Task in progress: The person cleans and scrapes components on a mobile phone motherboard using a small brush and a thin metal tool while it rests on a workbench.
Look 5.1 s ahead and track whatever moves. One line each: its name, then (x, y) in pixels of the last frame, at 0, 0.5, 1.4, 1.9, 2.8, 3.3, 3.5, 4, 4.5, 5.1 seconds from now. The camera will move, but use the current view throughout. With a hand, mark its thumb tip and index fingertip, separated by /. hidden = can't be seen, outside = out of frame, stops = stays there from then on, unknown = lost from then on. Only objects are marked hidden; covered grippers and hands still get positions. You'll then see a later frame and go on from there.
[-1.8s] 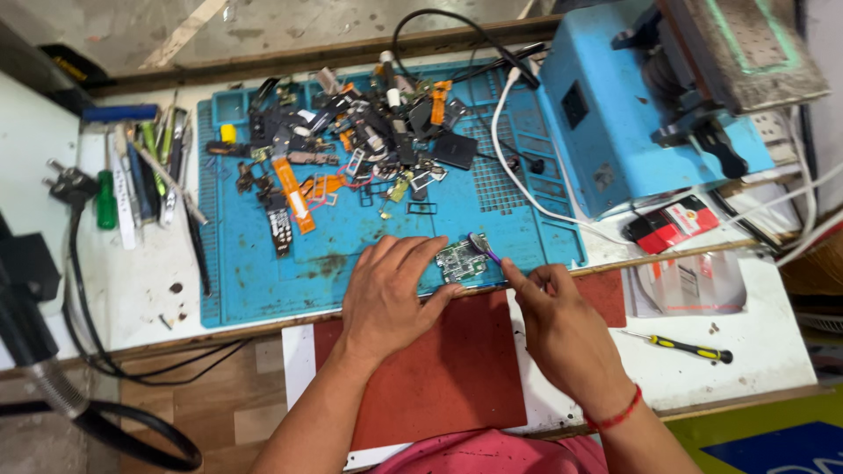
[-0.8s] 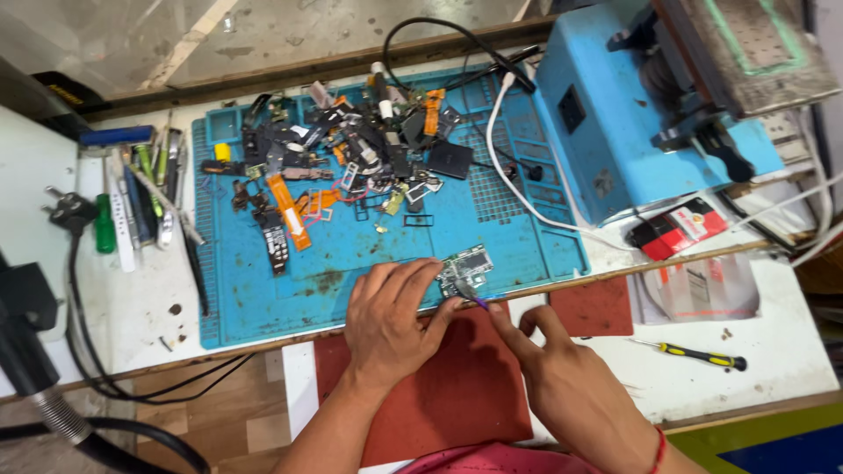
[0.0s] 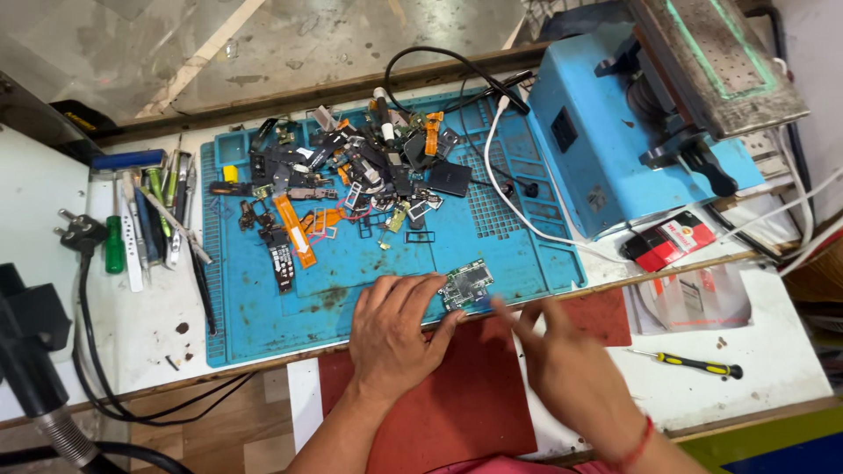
purple toothbrush: (491, 299) (488, 276) (503, 271) (488, 272) (502, 282) (490, 295) (499, 279) (502, 296) (504, 279) (482, 293)
left hand: (461, 311)/(441, 278) (462, 314)/(440, 274) (464, 314)/(442, 304) (464, 311)/(442, 301) (462, 312)/(442, 281) (463, 312)/(442, 276) (464, 316)/(443, 281) (461, 313)/(447, 281) (459, 307)/(446, 278) (458, 303)/(442, 269)
right hand: (530, 344)/(492, 294) (528, 321)/(499, 282) (544, 317)/(514, 273) (523, 323)/(498, 278) (540, 329)/(509, 288) (526, 333)/(486, 295) (531, 323)/(508, 285) (525, 334)/(504, 297) (537, 325)/(518, 285) (521, 337)/(491, 293)

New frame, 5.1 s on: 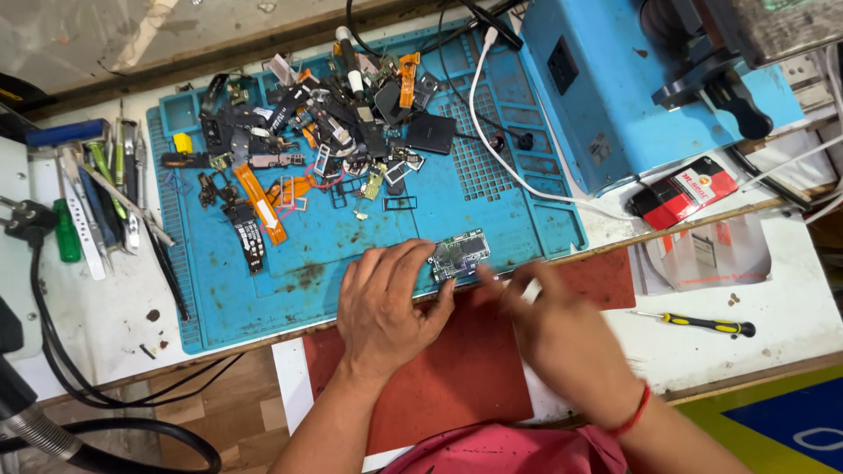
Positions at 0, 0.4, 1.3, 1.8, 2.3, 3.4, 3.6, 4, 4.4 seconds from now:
purple toothbrush: (477, 269) (481, 275) (478, 277) (473, 279) (490, 266) (478, 284) (481, 282) (493, 274) (486, 270)

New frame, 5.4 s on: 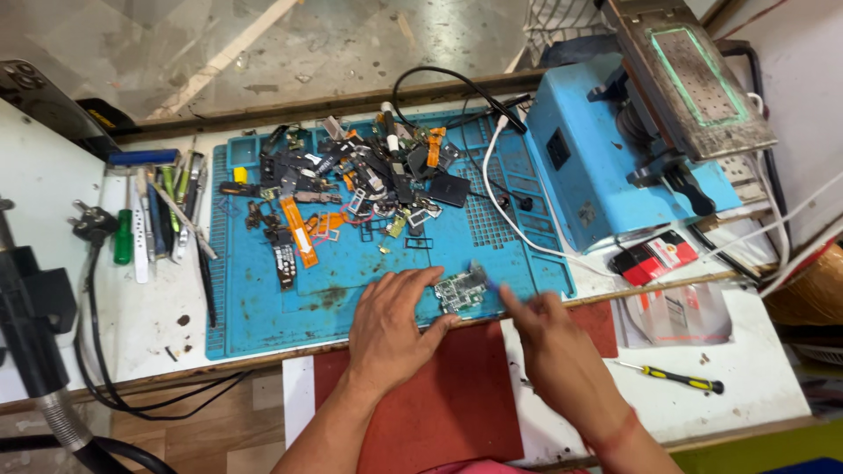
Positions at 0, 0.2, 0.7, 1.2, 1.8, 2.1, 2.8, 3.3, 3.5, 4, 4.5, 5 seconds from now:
purple toothbrush: (497, 286) (484, 301) (481, 286) (470, 309) (495, 293) (485, 284) (487, 314) (475, 318) (473, 317) (491, 308) (526, 330) (540, 275)
small yellow-green circuit board: (396, 226) (396, 226) (396, 226) (396, 226) (396, 226) (396, 226) (396, 226) (396, 226) (396, 226) (396, 226) (451, 270) (507, 315)
left hand: (452, 320)/(436, 270) (453, 320)/(435, 269) (453, 325)/(435, 274) (452, 323)/(438, 274) (450, 324)/(432, 274) (452, 325)/(434, 276) (451, 324)/(438, 276) (451, 322)/(439, 276) (452, 320)/(439, 275) (444, 302)/(434, 276) (385, 226)/(378, 228) (495, 315)/(486, 311)
right hand: (528, 332)/(504, 287) (519, 341)/(487, 303) (519, 332)/(491, 288) (494, 346)/(470, 307) (534, 335)/(503, 290) (522, 326)/(500, 288) (523, 353)/(489, 315) (510, 358)/(480, 320) (510, 355)/(478, 318) (520, 349)/(501, 310) (534, 363)/(534, 332) (521, 324)/(522, 306)

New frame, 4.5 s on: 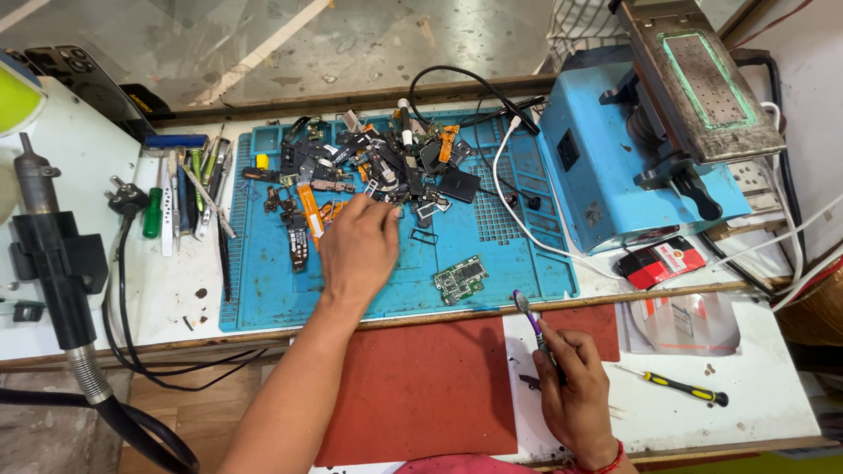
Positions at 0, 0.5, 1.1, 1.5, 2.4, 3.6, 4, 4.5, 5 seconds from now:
purple toothbrush: (533, 323) (550, 268) (519, 240) (517, 298) (506, 298) (509, 279) (494, 278) (518, 262) (549, 269)
green phone motherboard: (461, 279) (461, 279) (384, 279) (376, 276) stops
small yellow-green circuit board: (460, 258) (514, 304) (477, 285) (472, 282) (476, 285) (474, 283) (474, 282) (477, 284) hidden
left hand: (399, 210)/(392, 213) (501, 303)/(493, 299) (397, 297)/(379, 269) (459, 301)/(457, 285) (463, 297)/(458, 295) (462, 295)/(456, 291) (463, 294)/(455, 293) (467, 298)/(463, 281) (413, 193)/(404, 191)
right hand: (539, 356)/(542, 325) (528, 315)/(530, 298) (505, 285)/(513, 264) (535, 341)/(528, 296) (546, 332)/(514, 294) (562, 301)/(514, 274) (537, 295)/(497, 273) (548, 290)/(526, 259) (561, 290)/(557, 266)

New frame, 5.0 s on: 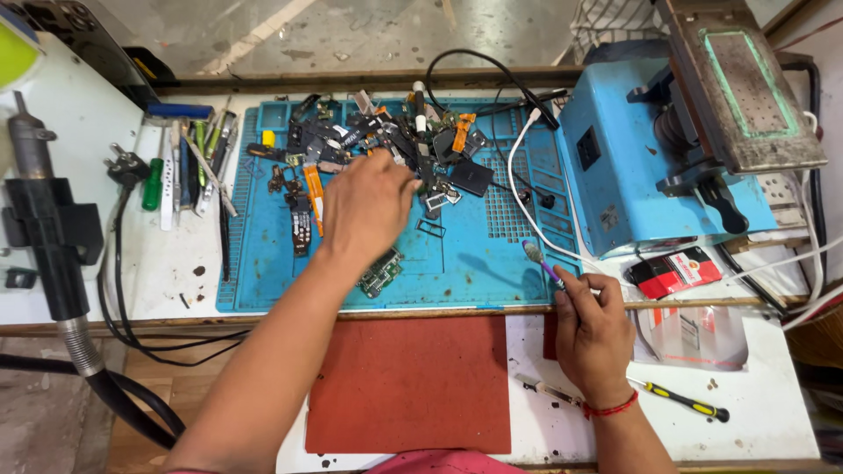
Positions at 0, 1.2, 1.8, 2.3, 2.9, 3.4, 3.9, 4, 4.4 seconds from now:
purple toothbrush: (549, 271) (557, 265) (512, 299) (485, 289) (496, 277) (475, 295) (479, 305) (457, 285) (517, 300)
left hand: (417, 185)/(407, 183) (478, 272)/(477, 267) (466, 308)/(446, 276) (460, 310)/(448, 294) (456, 300)/(445, 297) (457, 299)/(447, 292) (455, 303)/(447, 291) (452, 306)/(447, 294) (461, 298)/(445, 293)
right hand: (560, 294)/(557, 269) (565, 297)/(566, 264) (529, 344)/(518, 302) (511, 332)/(492, 293) (520, 313)/(501, 278) (514, 335)/(479, 293) (505, 344)/(481, 299) (488, 329)/(472, 285) (525, 337)/(522, 298)

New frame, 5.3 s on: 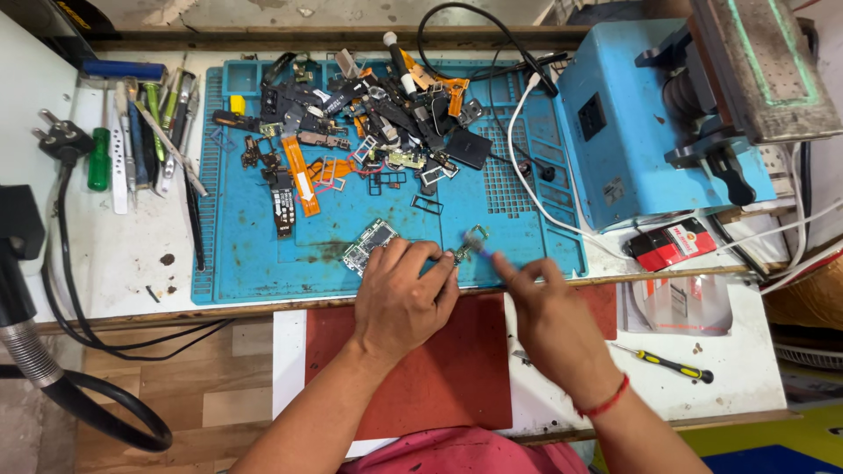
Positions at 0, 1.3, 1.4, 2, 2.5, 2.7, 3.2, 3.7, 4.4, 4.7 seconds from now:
purple toothbrush: (490, 257) (497, 231) (475, 256) (476, 261) (457, 253) (488, 283) (471, 244) (507, 255) (525, 264) (526, 267)
left hand: (453, 271)/(449, 256) (454, 275)/(450, 264) (460, 273)/(452, 259) (461, 275)/(459, 267) (458, 280)/(444, 216) (457, 272)/(444, 215) (462, 273)/(456, 262) (468, 272)/(455, 257) (346, 105)/(341, 96) (344, 102)/(339, 93)
right hand: (518, 292)/(496, 253) (537, 276)/(510, 232) (516, 299)/(481, 253) (521, 311)/(484, 255) (476, 302)/(465, 252) (512, 328)/(491, 274) (503, 284)/(480, 242) (526, 294)/(514, 254) (531, 288)/(528, 259) (532, 289)/(529, 260)

